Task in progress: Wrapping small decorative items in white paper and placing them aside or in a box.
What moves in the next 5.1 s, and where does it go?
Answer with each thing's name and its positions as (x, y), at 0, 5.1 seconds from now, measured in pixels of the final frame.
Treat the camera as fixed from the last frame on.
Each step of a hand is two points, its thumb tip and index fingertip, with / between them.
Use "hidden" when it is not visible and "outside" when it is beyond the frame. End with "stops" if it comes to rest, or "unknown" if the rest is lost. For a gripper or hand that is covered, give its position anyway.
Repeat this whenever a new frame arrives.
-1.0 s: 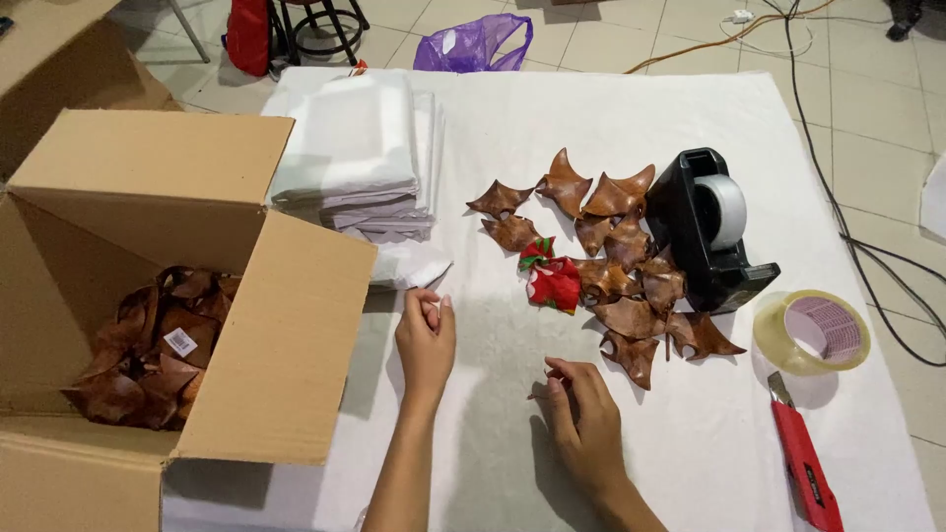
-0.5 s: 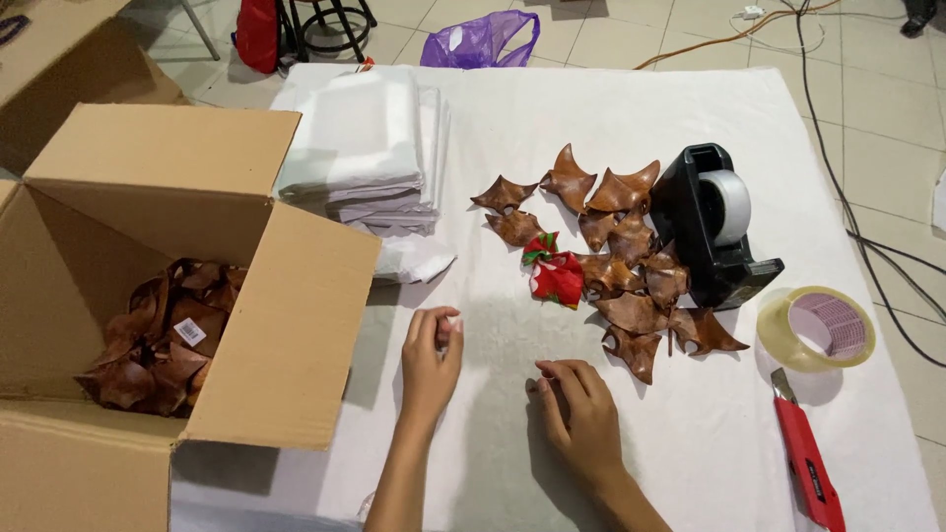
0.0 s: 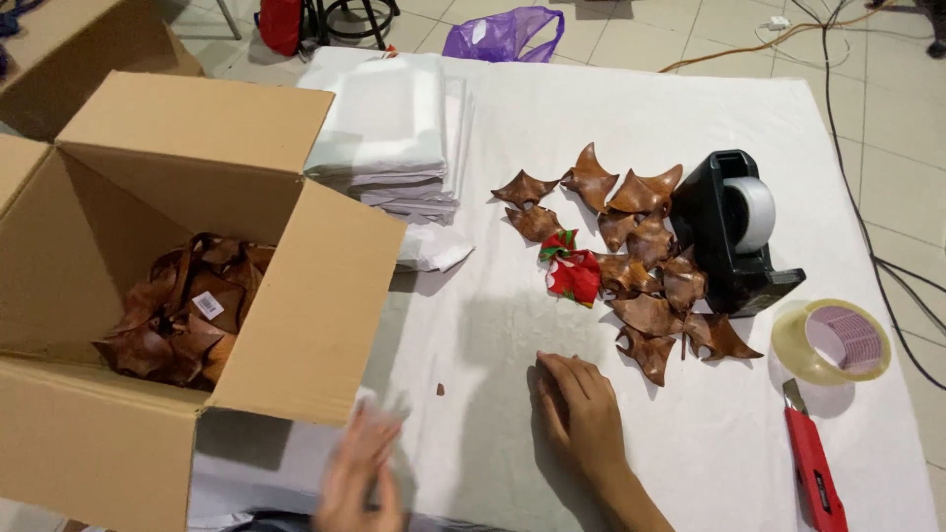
left hand: (351, 452)/(380, 419) outside
right hand: (544, 386)/(540, 356) (516, 416)/(507, 391)

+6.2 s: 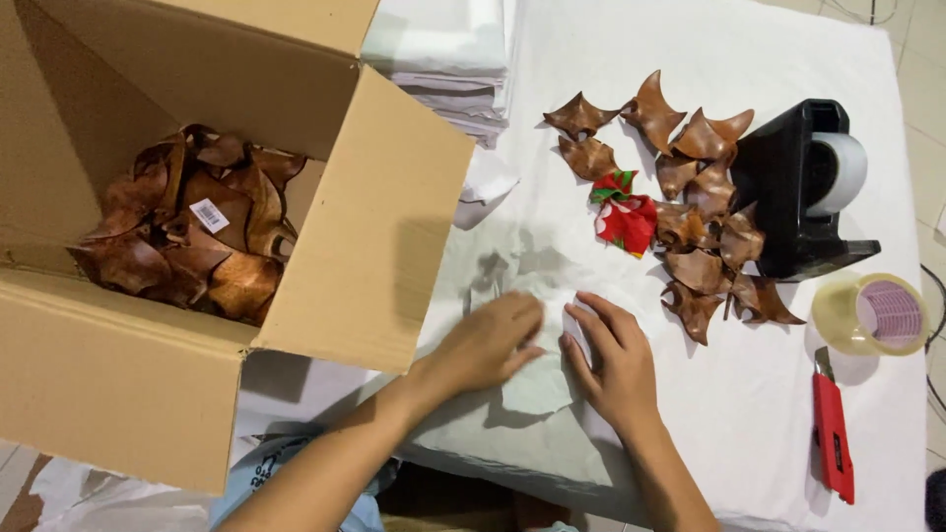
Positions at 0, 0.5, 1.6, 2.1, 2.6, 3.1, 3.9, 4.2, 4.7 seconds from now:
crumpled white wrapping paper sheet: (535, 318) (532, 313) (565, 316) (564, 319) (562, 304) (565, 301) (571, 310) (572, 315) (556, 301)
brown ray-shaped ornament: (692, 309) (692, 309) (690, 307) (690, 309) (571, 329) (546, 329) stops
small white barcode tag: hidden hidden hidden hidden hidden hidden (752, 269) (742, 288) (551, 309)
left hand: (546, 357)/(532, 342) (516, 375)/(508, 256) (530, 396)/(523, 265) (525, 400)/(525, 283) (530, 402)/(526, 282) (526, 402)/(526, 283) (531, 404)/(525, 285) (527, 402)/(530, 282) (526, 431)/(520, 310)
right hand: (566, 334)/(565, 305) (562, 332)/(576, 298) (685, 341)/(702, 325) (685, 343)/(694, 340) (596, 352)/(597, 328) (547, 366)/(555, 318) (726, 297)/(725, 286) (765, 311)/(757, 296) (583, 334)/(571, 326)

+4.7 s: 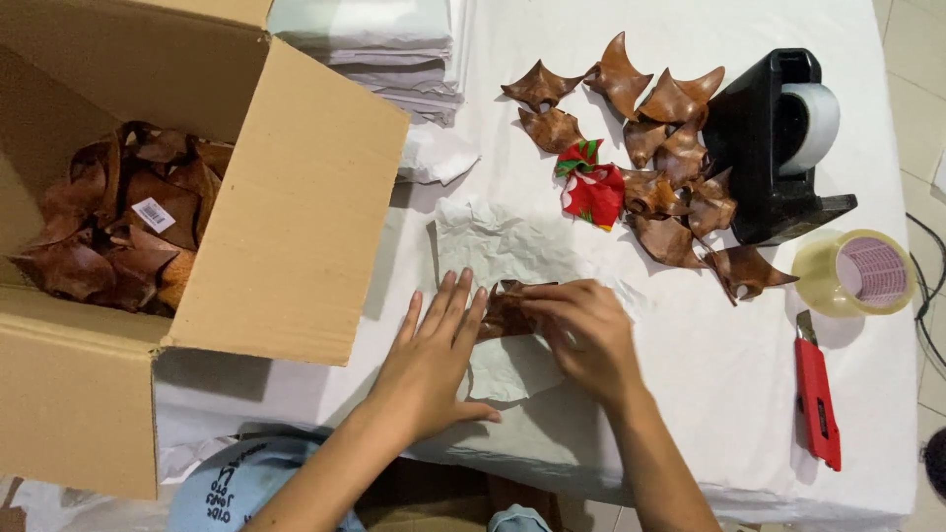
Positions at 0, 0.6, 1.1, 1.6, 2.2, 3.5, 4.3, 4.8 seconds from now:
crumpled white wrapping paper sheet: (517, 281) (513, 280) (513, 273) (512, 270) (513, 270) (527, 280) (515, 264) (506, 262)
brown ray-shaped ornament: (508, 310) (506, 307) (510, 302) (514, 280) hidden hidden hidden hidden
left hand: (493, 416)/(480, 293) (454, 385)/(470, 319) (481, 338)/(486, 328) (499, 287)/(502, 282) (497, 278)/(495, 268) (525, 322)/(516, 281) (517, 336)/(515, 285) (518, 327)/(511, 286)
right hand: (544, 313)/(530, 305) (534, 308)/(519, 299) (539, 312)/(515, 308) (523, 315)/(521, 302) (525, 292)/(537, 297) (618, 314)/(625, 284) (533, 331)/(552, 213) (535, 278)/(546, 264)

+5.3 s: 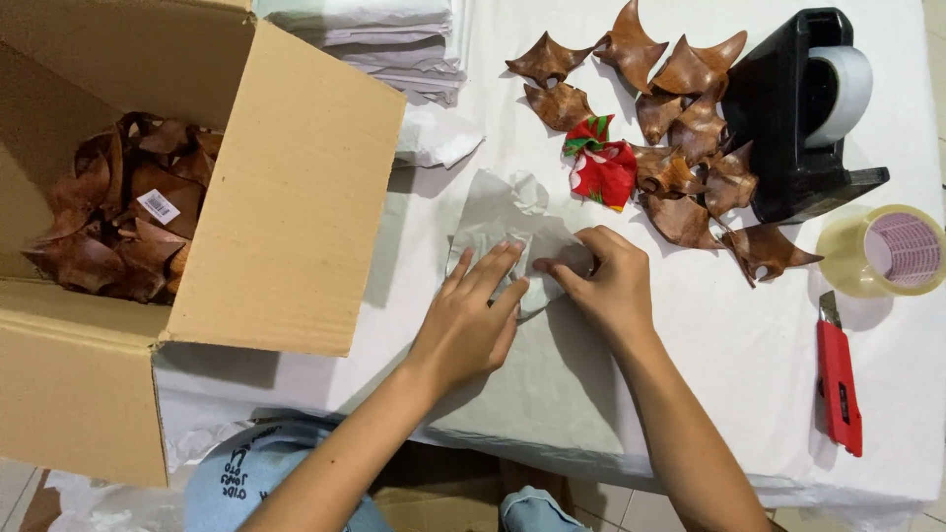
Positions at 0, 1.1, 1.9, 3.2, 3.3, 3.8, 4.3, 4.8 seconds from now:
crumpled white wrapping paper sheet: (517, 241) (503, 237) (507, 243) (507, 258) (506, 258) (500, 274) (503, 281) (516, 284)
left hand: (522, 307)/(528, 282) (491, 297)/(505, 267) (497, 289)/(495, 266) (491, 307)/(503, 283) (490, 307)/(501, 284) (484, 301)/(494, 281) (493, 310)/(506, 251) (510, 289)/(502, 270)
right hand: (543, 260)/(567, 243) (526, 290)/(520, 291) (504, 297)/(502, 252) (520, 242)/(524, 201) (531, 258)/(510, 223) (527, 310)/(498, 278) (527, 294)/(500, 273) (547, 271)/(538, 257)

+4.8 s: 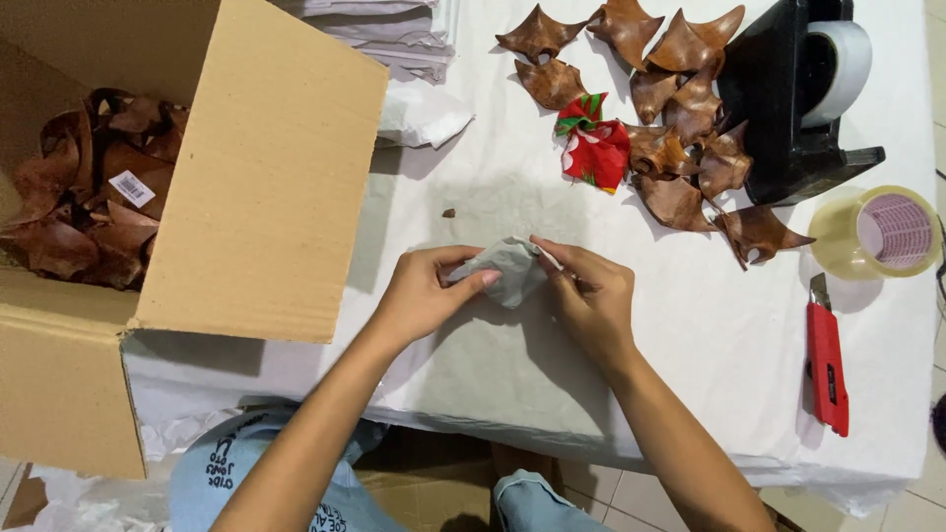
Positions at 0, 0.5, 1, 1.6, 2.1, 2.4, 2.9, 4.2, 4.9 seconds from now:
crumpled white wrapping paper sheet: (506, 270) (501, 272) (489, 260) (496, 255) stops
strip of clear tape: hidden hidden hidden hidden hidden hidden (901, 148) (862, 172) (858, 173)
left hand: (499, 275)/(492, 256) (500, 275)/(489, 259) (479, 256)/(474, 251) (478, 257)/(472, 254) (484, 266)/(485, 258) stops
right hand: (538, 257)/(528, 242) (549, 254)/(540, 245) (518, 276)/(509, 238) (583, 262)/(552, 265) (931, 160)/(944, 138) (902, 111)/(911, 103) (905, 135)/(938, 129) (848, 176)/(862, 186) (852, 172)/(866, 183)

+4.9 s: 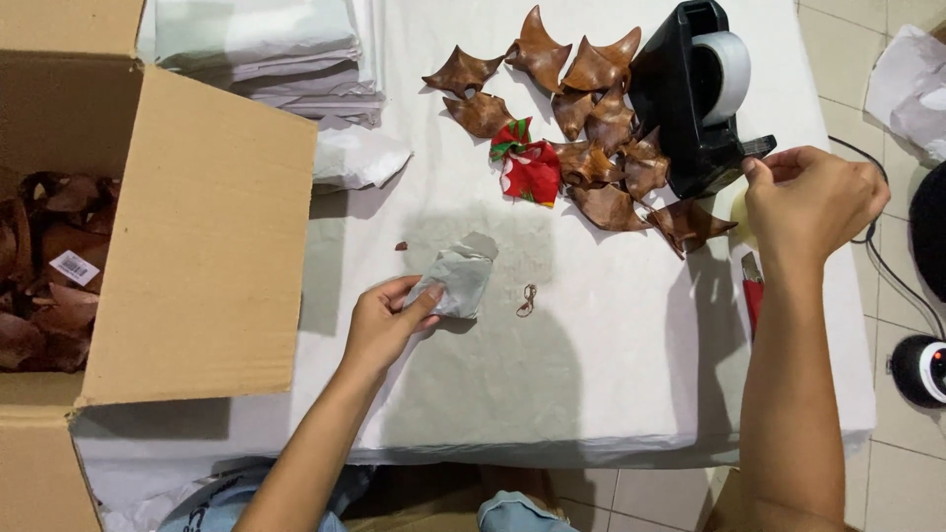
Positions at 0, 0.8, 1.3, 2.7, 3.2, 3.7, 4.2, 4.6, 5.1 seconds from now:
strip of clear tape: (757, 158) (759, 157) (739, 210) (483, 270) (469, 273) hidden hidden hidden hidden
left hand: (439, 288)/(439, 281) (435, 289)/(437, 284) (433, 290)/(436, 283) (435, 301)/(442, 281) (447, 301)/(440, 283) (452, 301)/(444, 283) (427, 303)/(430, 254) (433, 295)/(433, 271) (433, 298)/(425, 272)
right hand: (752, 158)/(765, 166) (762, 158)/(776, 161) (734, 212)/(738, 203) (493, 270)/(502, 266) (465, 277)/(491, 277) (466, 284)/(473, 251) (511, 294)/(507, 292) (505, 296)/(487, 297) (507, 284)/(508, 249)

